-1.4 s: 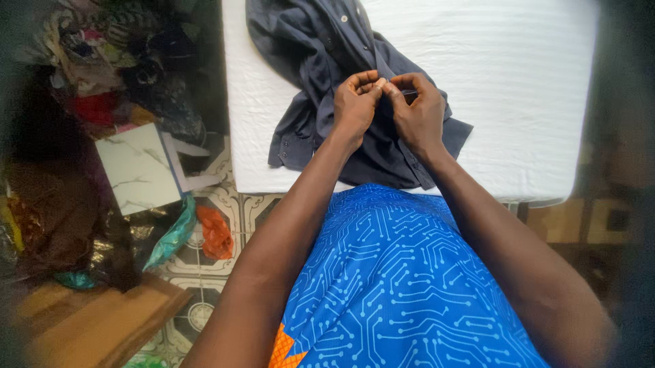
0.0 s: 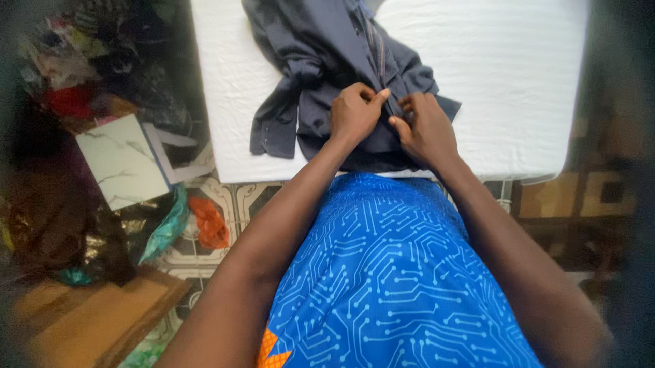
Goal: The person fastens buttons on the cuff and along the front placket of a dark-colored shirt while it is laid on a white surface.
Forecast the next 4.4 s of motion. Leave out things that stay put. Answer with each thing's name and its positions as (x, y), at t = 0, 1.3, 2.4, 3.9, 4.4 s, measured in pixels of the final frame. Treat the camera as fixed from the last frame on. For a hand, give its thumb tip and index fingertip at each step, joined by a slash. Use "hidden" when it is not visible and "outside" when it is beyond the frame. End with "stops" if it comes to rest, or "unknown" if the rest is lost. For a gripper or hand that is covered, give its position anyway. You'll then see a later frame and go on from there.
dark gray button-up shirt: (338, 74) (344, 81) (344, 57) (338, 43) (336, 45)
left hand: (388, 89)/(370, 100) (369, 122)/(361, 120) (392, 66)/(382, 71) (389, 36)/(387, 40) (390, 39)/(391, 49)
right hand: (392, 118)/(407, 102) (394, 114)/(394, 116) (403, 74)/(401, 75) (409, 38)/(401, 38) (399, 50)/(401, 45)

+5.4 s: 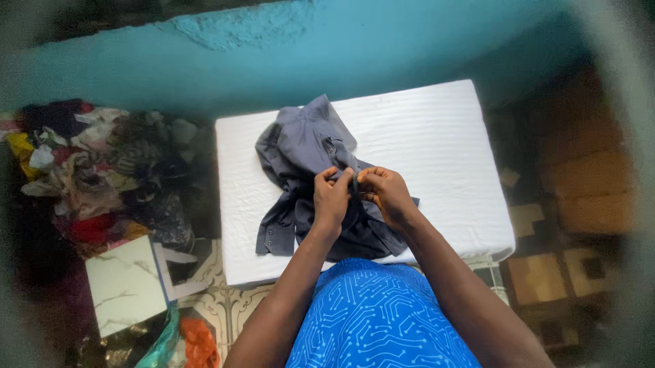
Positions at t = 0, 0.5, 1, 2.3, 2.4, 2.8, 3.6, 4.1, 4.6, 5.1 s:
dark gray button-up shirt: (319, 179) (320, 182) (321, 188) (326, 188) (327, 185) (332, 190) (332, 190) (333, 180) (336, 183) (336, 187)
left hand: (349, 169)/(335, 169) (346, 171)/(342, 175) (354, 178)/(351, 174) (342, 170)/(344, 168) (340, 166)/(340, 166) (331, 162)/(318, 158) (345, 132)/(343, 136) (347, 127)/(341, 133) (351, 136)/(345, 140) (351, 137)/(346, 142)
right hand: (363, 177)/(361, 178) (357, 195)/(357, 196) (353, 169)/(357, 172) (358, 159)/(356, 168) (356, 158)/(355, 168) (349, 152)/(349, 157) (353, 128)/(348, 133) (354, 126)/(360, 113) (373, 148)/(379, 152) (362, 139)/(368, 144)

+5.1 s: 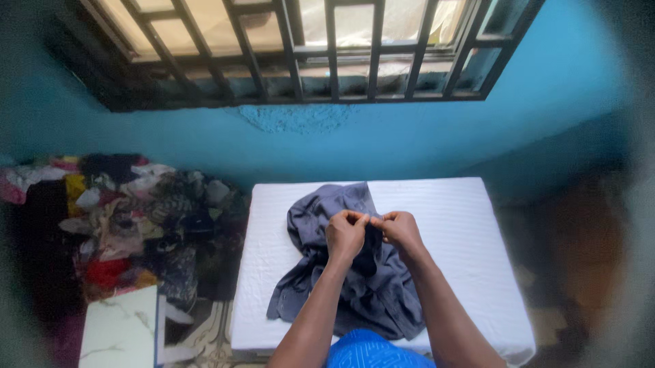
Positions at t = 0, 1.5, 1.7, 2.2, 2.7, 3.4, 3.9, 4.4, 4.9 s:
left hand: (366, 214)/(361, 219) (363, 213)/(362, 215) (366, 213)/(364, 219) (362, 219)/(347, 207) (354, 221)/(358, 232) (361, 226)/(348, 222) (355, 221)/(357, 224) stops
right hand: (374, 219)/(378, 224) (371, 217)/(370, 216) (368, 219)/(371, 217) (369, 218)/(372, 219) (367, 239)/(364, 243) (368, 232)/(365, 240) (371, 240)/(374, 244) (387, 226)/(383, 226) (390, 225)/(385, 228)

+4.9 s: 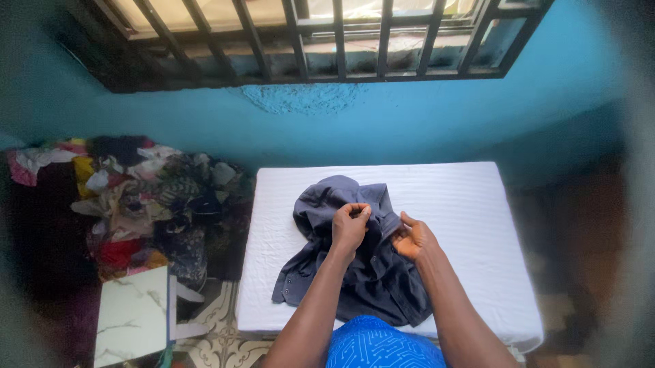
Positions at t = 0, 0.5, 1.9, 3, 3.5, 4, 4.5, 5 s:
right hand: (402, 212)/(397, 215) (391, 195)/(395, 196) (378, 207)/(381, 205) (387, 208)/(380, 213) (388, 211)/(385, 203) (389, 205)/(385, 208) (407, 198)/(405, 195) (382, 200)/(384, 197)

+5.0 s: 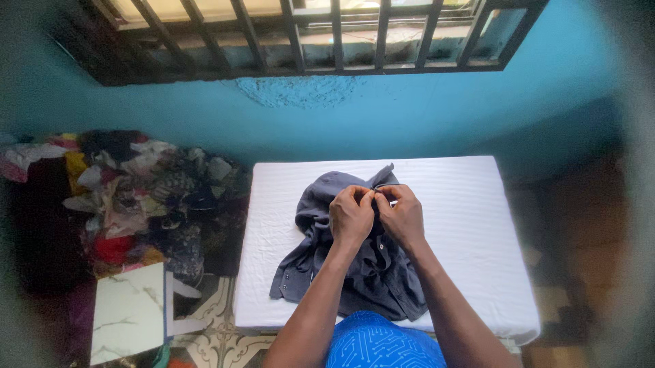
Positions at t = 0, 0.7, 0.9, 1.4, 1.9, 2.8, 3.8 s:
left hand: (369, 191)/(366, 193) (370, 193)/(370, 193) (368, 194)/(368, 196) (364, 193)/(364, 197) (367, 197)/(358, 185) (366, 190)/(357, 202) (345, 190)/(354, 193)
right hand: (378, 192)/(380, 189) (382, 196)/(379, 193) (378, 197)/(377, 193) (370, 201)/(374, 197) (375, 200)/(379, 195) (368, 223)/(365, 222) (400, 198)/(398, 199)

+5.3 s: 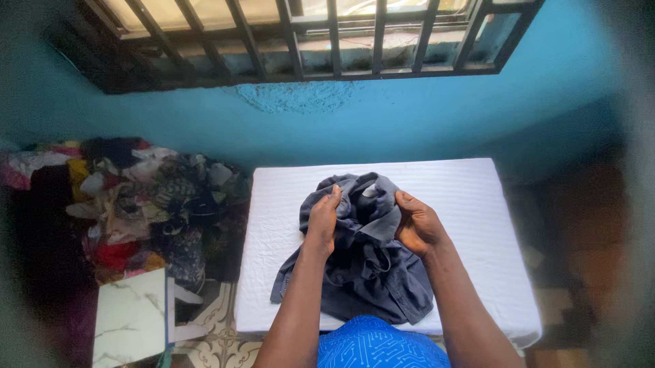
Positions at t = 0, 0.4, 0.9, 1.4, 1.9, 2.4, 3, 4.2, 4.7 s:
dark gray button-up shirt: (356, 248) (358, 254) (354, 255) (351, 256) (352, 254) (353, 253) (348, 253) (354, 253) (369, 253)
left hand: (335, 185)/(348, 192) (345, 190)/(338, 195) (332, 189)/(344, 184) (325, 194)/(343, 190) (364, 211)/(369, 212) (355, 217)/(351, 204) (365, 213)/(363, 200) (331, 219)/(338, 194) (351, 245)/(348, 226)
right hand: (400, 195)/(386, 194) (395, 196)/(388, 192) (368, 233)/(366, 228) (383, 221)/(377, 226) (375, 207)/(376, 195) (371, 227)/(373, 220) (371, 212)/(368, 208) (410, 205)/(411, 190) (416, 182)/(406, 193)

